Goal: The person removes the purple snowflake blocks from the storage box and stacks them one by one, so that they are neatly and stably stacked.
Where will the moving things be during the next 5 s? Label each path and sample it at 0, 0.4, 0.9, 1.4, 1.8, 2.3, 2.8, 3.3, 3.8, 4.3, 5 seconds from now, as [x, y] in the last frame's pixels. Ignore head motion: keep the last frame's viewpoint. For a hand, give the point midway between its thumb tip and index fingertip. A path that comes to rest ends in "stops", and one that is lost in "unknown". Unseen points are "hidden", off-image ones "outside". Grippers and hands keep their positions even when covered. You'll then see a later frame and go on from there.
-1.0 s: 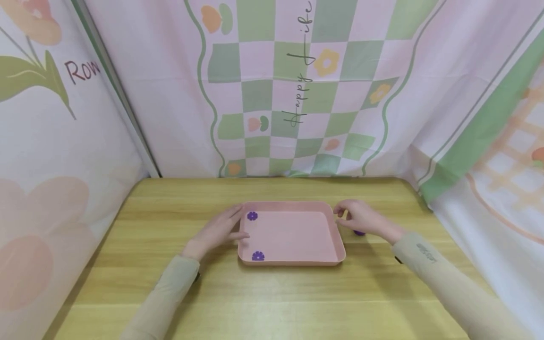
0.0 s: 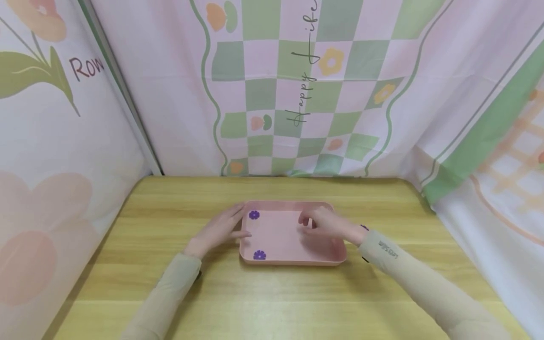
right hand: [313, 226] [302, 234] [286, 244] [278, 249] [275, 252] stops

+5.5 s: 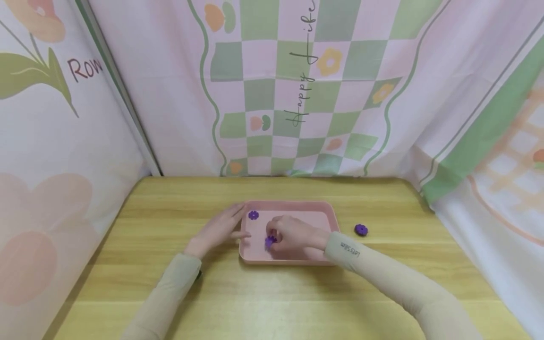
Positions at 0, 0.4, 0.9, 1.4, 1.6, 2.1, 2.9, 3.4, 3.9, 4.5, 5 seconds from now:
purple snowflake block: [270, 242] [284, 231] [305, 224] [325, 216] [332, 215] [348, 217] [360, 225] [360, 226] stops
right hand: [282, 243] [295, 235] [316, 226] [335, 218] [343, 217] [359, 219] [371, 226] [372, 228] [372, 229] [372, 225] [358, 217]

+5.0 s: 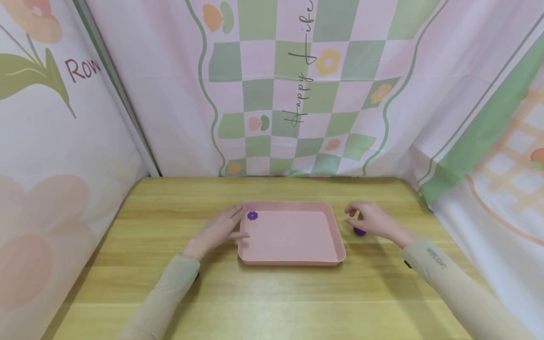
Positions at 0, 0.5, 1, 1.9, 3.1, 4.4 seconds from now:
right hand: [357, 217] [335, 212] [312, 211] [282, 216] [265, 213] [264, 215]

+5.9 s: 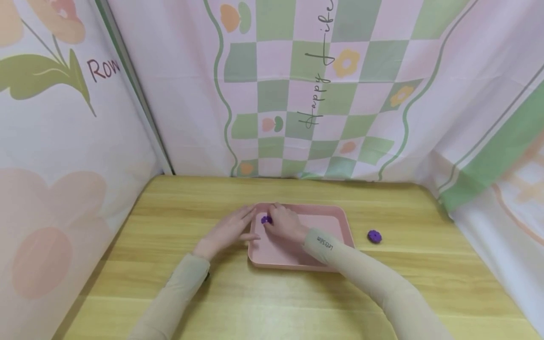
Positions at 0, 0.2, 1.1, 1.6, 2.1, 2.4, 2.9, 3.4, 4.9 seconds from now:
purple snowflake block: [266, 220] [266, 221] [266, 222] [268, 223] [281, 223] [295, 219] [314, 219] [337, 216] hidden
right hand: [277, 218] [277, 219] [278, 224] [279, 226] [292, 225] [304, 224] [324, 222] [348, 219] unknown

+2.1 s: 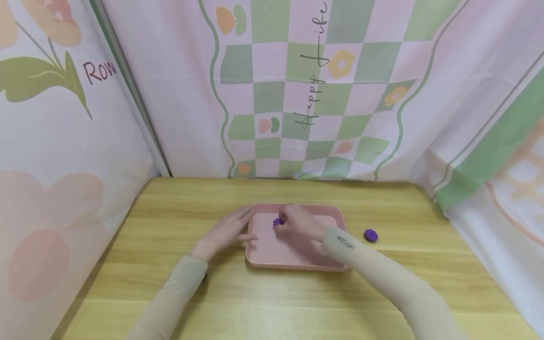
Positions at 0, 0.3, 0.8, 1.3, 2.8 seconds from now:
purple snowflake block: [278, 223] [292, 219] [311, 218] [333, 215] hidden
right hand: [289, 225] [301, 224] [321, 222] [345, 219] unknown

